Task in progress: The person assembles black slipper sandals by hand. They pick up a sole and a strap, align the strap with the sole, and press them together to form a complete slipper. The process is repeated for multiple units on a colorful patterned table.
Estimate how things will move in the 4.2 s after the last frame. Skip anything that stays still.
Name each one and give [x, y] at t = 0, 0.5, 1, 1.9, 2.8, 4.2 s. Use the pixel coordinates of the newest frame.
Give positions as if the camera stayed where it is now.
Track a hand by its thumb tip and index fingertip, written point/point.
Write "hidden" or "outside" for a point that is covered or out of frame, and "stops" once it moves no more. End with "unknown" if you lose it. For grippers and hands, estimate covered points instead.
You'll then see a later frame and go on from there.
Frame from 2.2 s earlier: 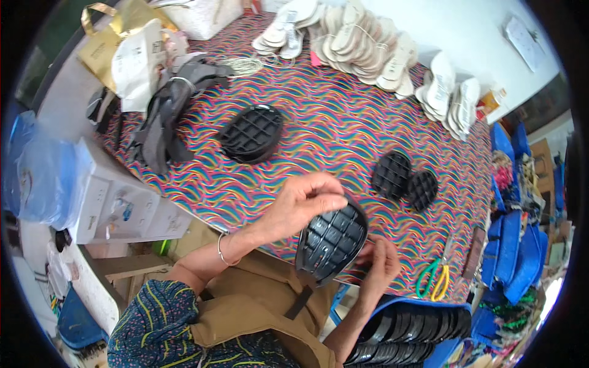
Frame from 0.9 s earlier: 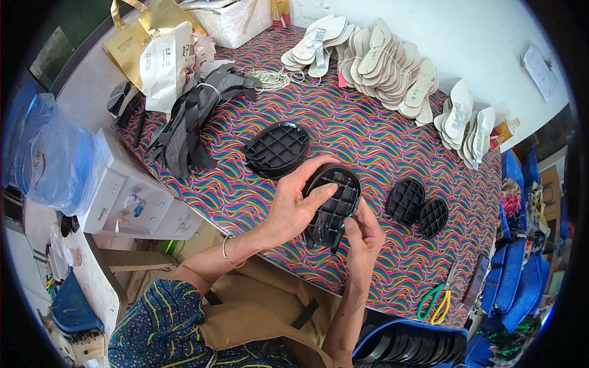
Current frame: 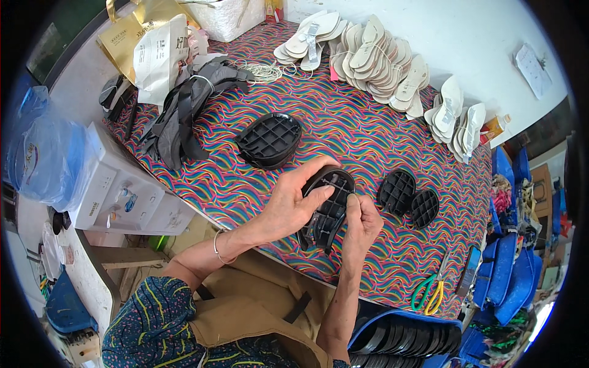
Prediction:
black gridded sole piece with edge strap: [326, 208] [326, 201] [322, 206] [268, 135] stops
left hand: [331, 193]/[339, 168] [328, 183]/[335, 158] [329, 191]/[338, 169] [281, 113]/[284, 107] [177, 100]/[185, 83] [184, 103]/[191, 83]
right hand: [351, 195]/[345, 210] [343, 209]/[339, 203] [354, 194]/[339, 215] [336, 190]/[326, 200] [241, 205]/[247, 212] [197, 132]/[204, 127]

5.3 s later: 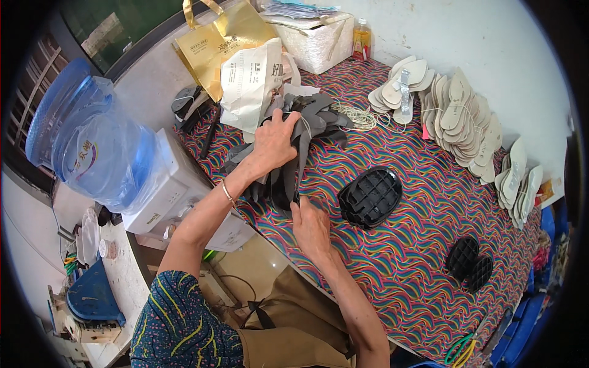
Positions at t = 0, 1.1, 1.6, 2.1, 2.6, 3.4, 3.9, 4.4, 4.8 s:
glossy black curved strap: [300, 170] [418, 309] [415, 322] [438, 320] [434, 320] [435, 310] [435, 317] [431, 320] [427, 319]
black curved strap with gray backing: [300, 170] [418, 312] [415, 324] [435, 323] [421, 332] [441, 356] [445, 335] [443, 336] [424, 351]
left hand: [288, 146]/[297, 117] [384, 289]/[392, 287] [444, 317]/[451, 311] [452, 325]/[464, 312] [435, 341]/[450, 320] [443, 315]/[444, 316] [445, 319]/[445, 318] [449, 316]/[449, 317] [449, 314]/[451, 313]
right hand: [293, 203]/[300, 205] [393, 355]/[408, 337] [385, 351]/[380, 338] [408, 332]/[437, 336] [420, 339]/[420, 333] [441, 357]/[440, 350] [440, 339]/[442, 335] [447, 335]/[447, 330] [413, 351]/[416, 348]

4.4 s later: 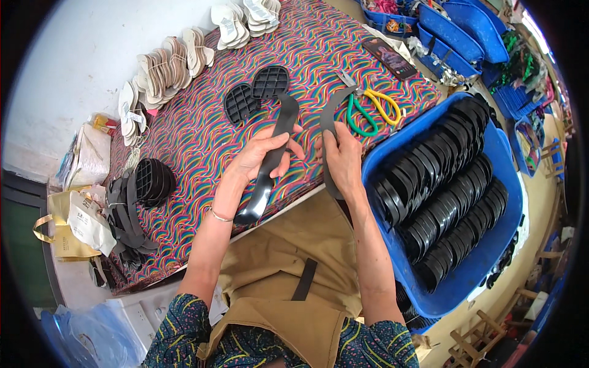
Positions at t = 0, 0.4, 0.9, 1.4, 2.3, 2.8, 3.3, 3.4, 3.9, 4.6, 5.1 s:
glossy black curved strap: [273, 156] [268, 159] [265, 162] [264, 166] [279, 157] [249, 150] [216, 162] [193, 146] stops
black curved strap with gray backing: [329, 138] [341, 164] [263, 233] [263, 230] [321, 224] [378, 201] [291, 173] [301, 148] [361, 144] [281, 170] [307, 144]
left hand: [285, 132]/[300, 129] [283, 131]/[296, 126] [279, 130]/[292, 123] [275, 131]/[288, 123] [281, 125]/[297, 124] [245, 113]/[263, 108] [198, 110]/[184, 106] [208, 117]/[193, 106] [243, 154]/[254, 162] [268, 157]/[276, 157] [261, 103]/[257, 88]
right hand: [327, 133]/[323, 132] [332, 178]/[330, 175] [270, 231]/[266, 230] [275, 229]/[273, 223] [341, 260]/[335, 257] [367, 234]/[373, 193] [325, 168]/[342, 145] [326, 155]/[344, 138] [326, 162]/[336, 135] [277, 171]/[271, 177] [306, 118]/[299, 115]

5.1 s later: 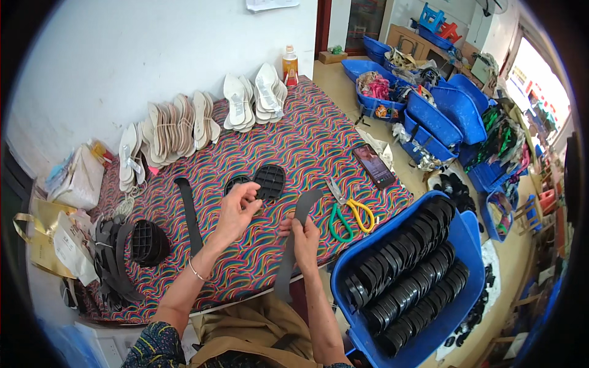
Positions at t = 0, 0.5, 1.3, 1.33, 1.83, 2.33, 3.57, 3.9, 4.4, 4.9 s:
black gridded sole piece: [270, 181] [268, 183] [239, 256] [239, 262] [263, 284] [256, 286] [240, 273] [216, 272] [246, 286] [251, 287]
black curved strap with gray backing: [293, 241] [289, 247] [289, 246] [287, 247] [320, 276] [291, 275] [267, 281] [349, 243] [271, 275] [272, 277]
left hand: [259, 202]/[257, 188] [287, 190]/[268, 164] [230, 252]/[217, 233] [230, 257]/[219, 239] [255, 288]/[252, 262] [252, 293]/[253, 260] [230, 263]/[235, 254] [211, 265]/[207, 249] [241, 278]/[238, 259] [244, 277]/[245, 261]
right hand: [295, 219]/[288, 215] [290, 226]/[285, 221] [294, 221]/[288, 217] [293, 221]/[288, 218] [321, 264]/[312, 261] [287, 269]/[282, 265] [261, 278]/[262, 276] [347, 211]/[349, 211] [268, 270]/[264, 271] [268, 273]/[263, 263]

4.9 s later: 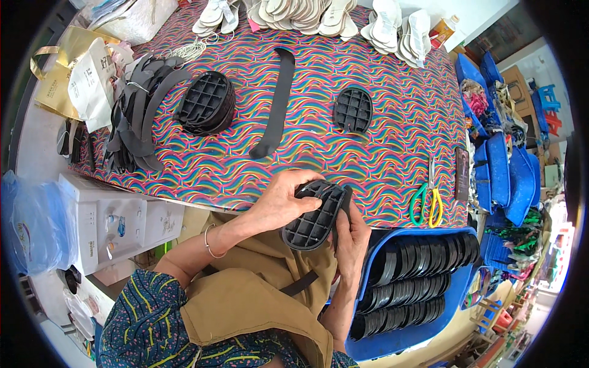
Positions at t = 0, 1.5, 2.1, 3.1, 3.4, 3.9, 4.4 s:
black gridded sole piece: [313, 215] [340, 202] [336, 197] [310, 214] [311, 220] [313, 216] [311, 212]
black curved strap with gray backing: [341, 216] [355, 215] [345, 194] [319, 213] [317, 234] [321, 236] [319, 231]
left hand: [317, 203]/[326, 185] [345, 186]/[351, 167] [300, 161]/[309, 177] [319, 227]/[327, 207] [312, 233]/[323, 212] [308, 235]/[317, 213] [307, 233]/[316, 208]
right hand: [341, 211]/[339, 195] [342, 237]/[334, 225] [365, 219]/[373, 195] [327, 231]/[341, 207] [333, 248]/[339, 224] [338, 250]/[347, 246] [328, 233]/[330, 229]

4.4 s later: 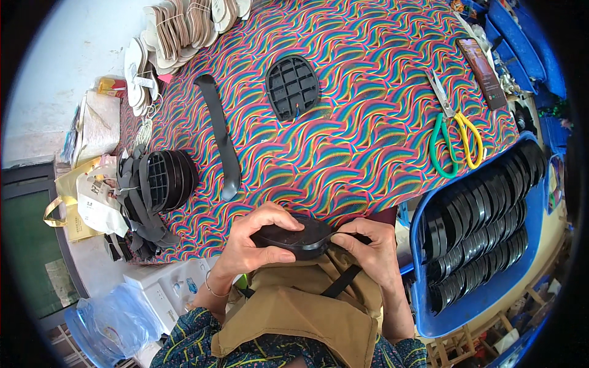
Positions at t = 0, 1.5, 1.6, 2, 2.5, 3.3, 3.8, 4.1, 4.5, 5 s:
black gridded sole piece: [293, 236] [266, 310] [265, 310] [284, 295] [296, 270] [317, 262] [326, 253] [340, 252] [349, 260] [378, 250]
black curved strap with gray backing: [318, 247] [307, 290] [306, 289] [313, 258] [322, 241] [342, 235] [352, 212] [359, 209] [368, 220] [397, 206]
left hand: [296, 260]/[296, 228] [273, 300]/[273, 282] [273, 300]/[269, 279] [282, 279]/[268, 242] [290, 246]/[278, 200] [310, 233]/[299, 190] [319, 233]/[299, 194] [341, 242]/[322, 208] [356, 247]/[348, 220] [351, 248]/[367, 185]
right hand: [335, 239]/[337, 232] [364, 304]/[371, 292] [361, 307]/[367, 295] [338, 297]/[346, 286] [338, 285]/[350, 270] [345, 288]/[370, 246] [381, 273]/[377, 245] [375, 262]/[374, 231] [386, 256]/[389, 233] [413, 239]/[406, 219]

